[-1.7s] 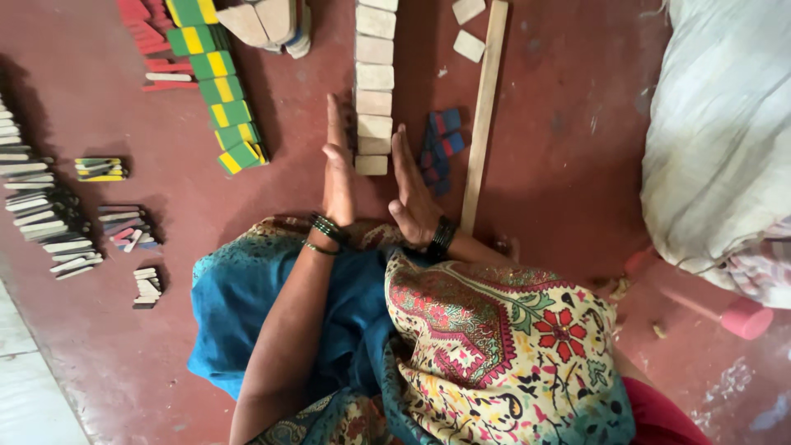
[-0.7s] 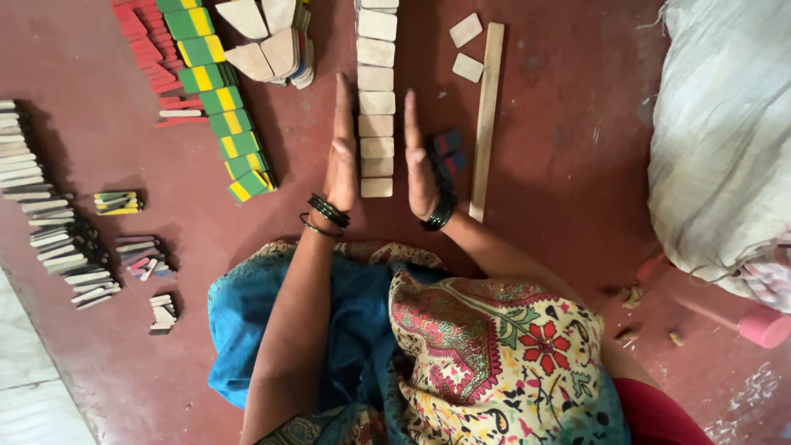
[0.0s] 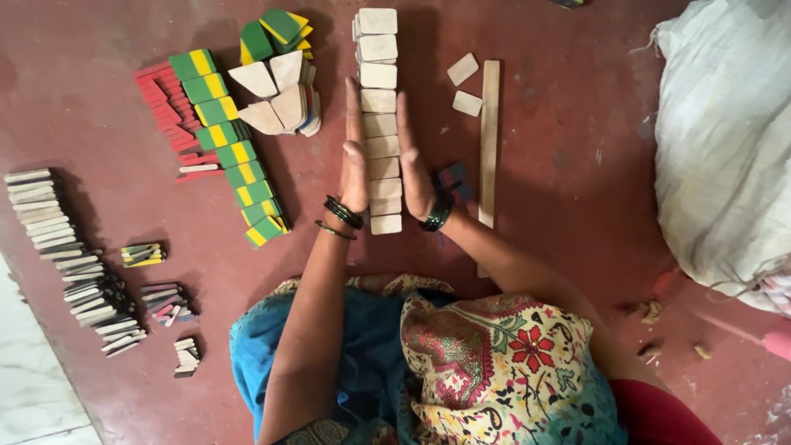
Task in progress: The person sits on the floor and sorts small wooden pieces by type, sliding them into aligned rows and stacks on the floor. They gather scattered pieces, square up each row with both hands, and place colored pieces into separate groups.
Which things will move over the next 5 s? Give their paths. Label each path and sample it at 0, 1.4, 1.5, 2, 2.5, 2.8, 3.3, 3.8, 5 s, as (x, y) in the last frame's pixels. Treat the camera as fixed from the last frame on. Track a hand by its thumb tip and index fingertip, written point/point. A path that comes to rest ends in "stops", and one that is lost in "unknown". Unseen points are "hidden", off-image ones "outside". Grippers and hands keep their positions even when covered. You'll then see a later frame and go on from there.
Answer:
row of plain wooden tiles: (381, 124) (378, 123) (378, 124) (379, 124) (378, 123) (378, 126) (381, 156) (381, 156) (378, 130)
left hand: (345, 147)/(344, 79) (327, 75)/(338, 18) (326, 72)/(337, 17) (330, 67)/(339, 16) (337, 58)/(341, 7) (337, 64)/(337, 3) (346, 171)/(345, 121) (394, 232)/(349, 184) (339, 193)/(347, 131)
right hand: (418, 150)/(406, 94) (450, 37)/outside (442, 21)/outside outside/(347, 5) outside (454, 33)/outside (496, 167)/(449, 121) (479, 246)/(456, 215) (410, 175)/(402, 120)

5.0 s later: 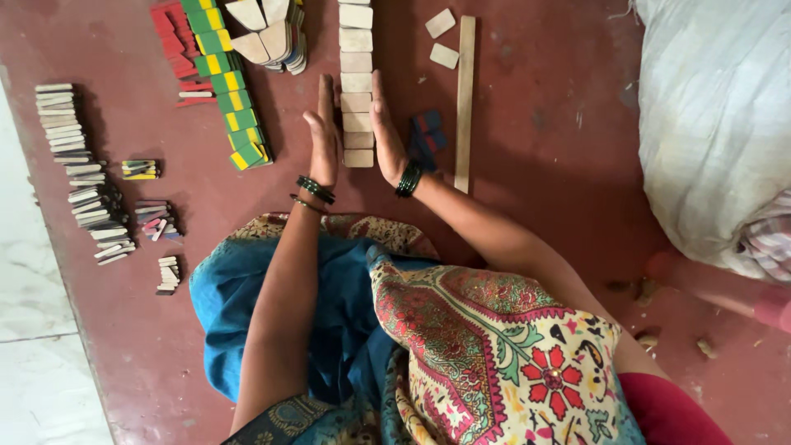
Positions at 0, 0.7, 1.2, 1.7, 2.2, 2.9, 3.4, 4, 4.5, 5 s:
row of plain wooden tiles: (356, 68) (358, 70) (358, 70) (359, 70) (359, 69) (368, 104) stops
pair of plain wooden tiles: (444, 53) (444, 53) (444, 53) (444, 53) (444, 53) (445, 64) (443, 82) (409, 122) (361, 148) (355, 162)
left hand: (307, 107)/(326, 65) (309, 98)/(330, 58) (316, 88)/(332, 46) (315, 80)/(332, 39) (309, 77)/(328, 34) (294, 74)/(314, 26) (319, 129)/(311, 106) (362, 164)/(356, 139) (349, 160)/(335, 122) (345, 154)/(344, 136)
right hand: (371, 91)/(373, 51) (388, 73)/(385, 45) (378, 58)/(376, 28) (383, 34)/(375, 6) (404, 13)/outside (439, 82)/(435, 29) (432, 85)/(439, 60) (404, 130)/(403, 111) (373, 155)/(361, 138) (375, 161)/(368, 155)

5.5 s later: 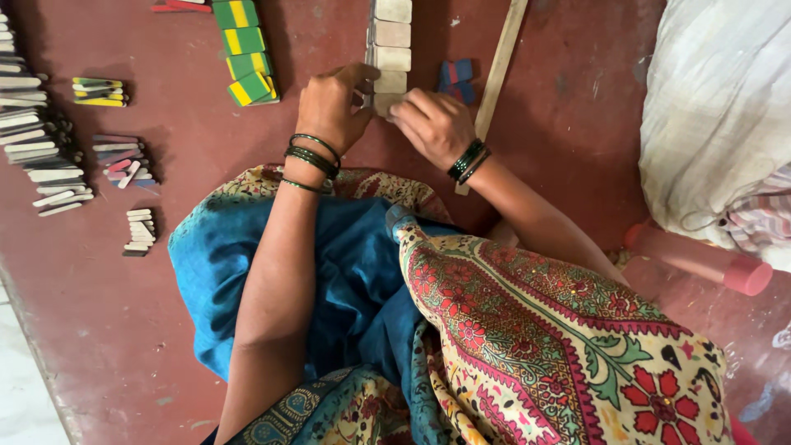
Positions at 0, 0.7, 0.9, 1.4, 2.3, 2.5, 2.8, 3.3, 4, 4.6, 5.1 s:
row of plain wooden tiles: (392, 49) (392, 49) (392, 49) (392, 49) (391, 59) (395, 60) (395, 64) (396, 60) (394, 49) (407, 30) (410, 12)
pair of plain wooden tiles: (387, 105) (389, 108) (388, 115) (394, 113) (402, 112) stops
left hand: (370, 106)/(374, 73) (369, 118)/(363, 107) (368, 116)/(361, 108) (369, 115)/(359, 103) (360, 95)/(347, 53) (372, 99)/(362, 55) (346, 86)/(350, 56) (352, 112)/(361, 91) (340, 75)/(344, 38) (366, 82)/(363, 37) (374, 82)/(371, 32)
right hand: (395, 118)/(399, 113) (401, 122)/(410, 98) (400, 130)/(404, 104) (411, 110)/(408, 105) (437, 95)/(430, 55) (428, 99)/(425, 60) (444, 103)/(429, 73) (443, 112)/(408, 98) (461, 84)/(423, 63) (469, 52)/(424, 32) (458, 53)/(413, 35)

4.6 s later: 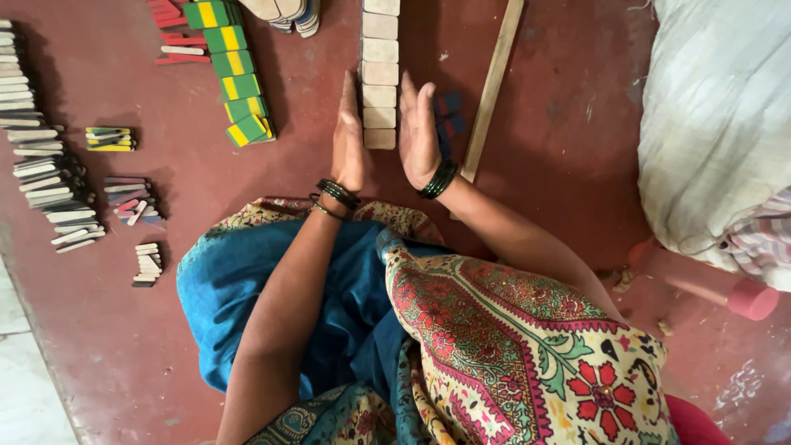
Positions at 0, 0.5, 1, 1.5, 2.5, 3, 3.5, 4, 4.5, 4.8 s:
row of plain wooden tiles: (379, 64) (381, 48) (379, 47) (379, 34) (381, 38) (381, 36) (376, 57) stops
left hand: (343, 114)/(343, 70) (349, 114)/(349, 65) (346, 107)/(347, 58) (334, 66)/(340, 12) outside outside outside (329, 82)/(316, 59) (443, 204)/(432, 189) (457, 224)/(449, 214)
right hand: (436, 82)/(400, 61) (428, 83)/(391, 65) (423, 76)/(394, 52) (434, 38)/(401, 9) outside outside outside (514, 54)/(446, 17) (706, 117)/(611, 92) outside

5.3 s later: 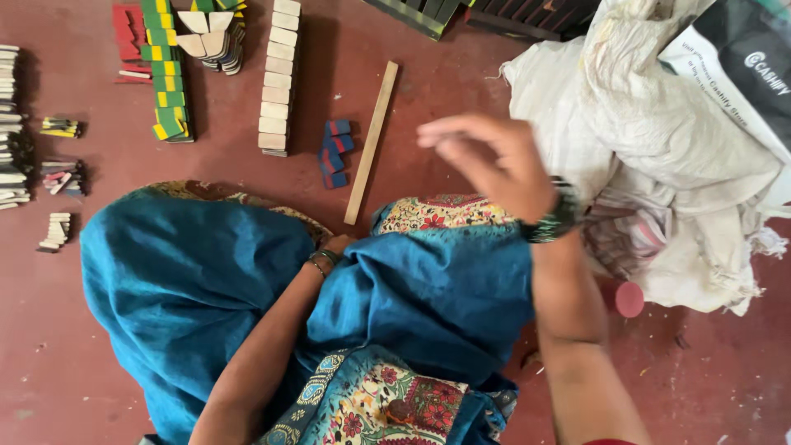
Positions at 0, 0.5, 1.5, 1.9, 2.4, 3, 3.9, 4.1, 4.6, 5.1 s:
long wooden stick: (371, 142) (376, 126) (384, 126) stops
small stack of blue and red tiles: hidden hidden hidden (354, 183) (355, 174) (358, 167) (361, 168) (356, 185) (326, 189) (346, 188)
left hand: (374, 249)/(370, 249) (320, 229)/(322, 218) (339, 210)/(316, 163) (344, 229)/(328, 165) (344, 216)/(341, 180) (348, 205)/(341, 183) (374, 248)/(365, 241) (379, 255)/(375, 250) (363, 251)/(360, 247) (343, 261)/(342, 257)
right hand: (440, 142)/(425, 131) (341, 232)/(342, 222) (356, 152)/(325, 121) (366, 169)/(349, 135) (351, 190)/(349, 170) (363, 167)/(359, 157) (349, 163)/(356, 171) (342, 176)/(339, 165) (327, 192)/(310, 168) (352, 196)/(339, 175)

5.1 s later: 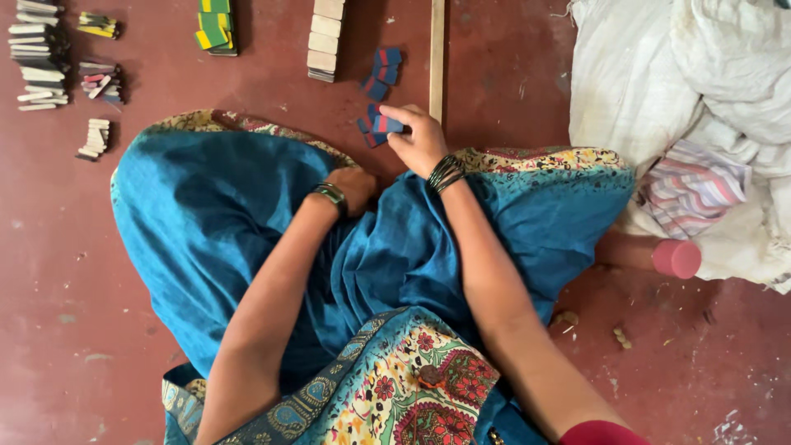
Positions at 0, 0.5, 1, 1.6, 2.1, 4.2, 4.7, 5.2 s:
pile of blue and red tiles: (381, 87) (381, 87) (381, 87) (378, 111) (346, 74) stops
small stack of blue and red tiles: (388, 124) (407, 117) (369, 126) (350, 125) (350, 125) (350, 125) hidden hidden
small stack of green and yellow tiles: (214, 37) (214, 37) (214, 37) (214, 37) (226, 48) hidden outside outside
double stack of green and yellow tiles: (214, 14) (214, 14) (214, 14) (214, 14) (214, 14) (214, 14) (228, 19) (252, 53)
left hand: (375, 202)/(373, 199) (331, 141)/(333, 133) (335, 149)/(332, 141) (207, 77)/(193, 60) (218, 64)/(201, 36) (186, 45)/(178, 17) (234, 49)/outside (252, 79)/(238, 37)
right hand: (394, 132)/(383, 108) (419, 135)/(399, 116) (391, 155)/(368, 135) (404, 104)/(378, 71) (265, 74)/(255, 41) unknown

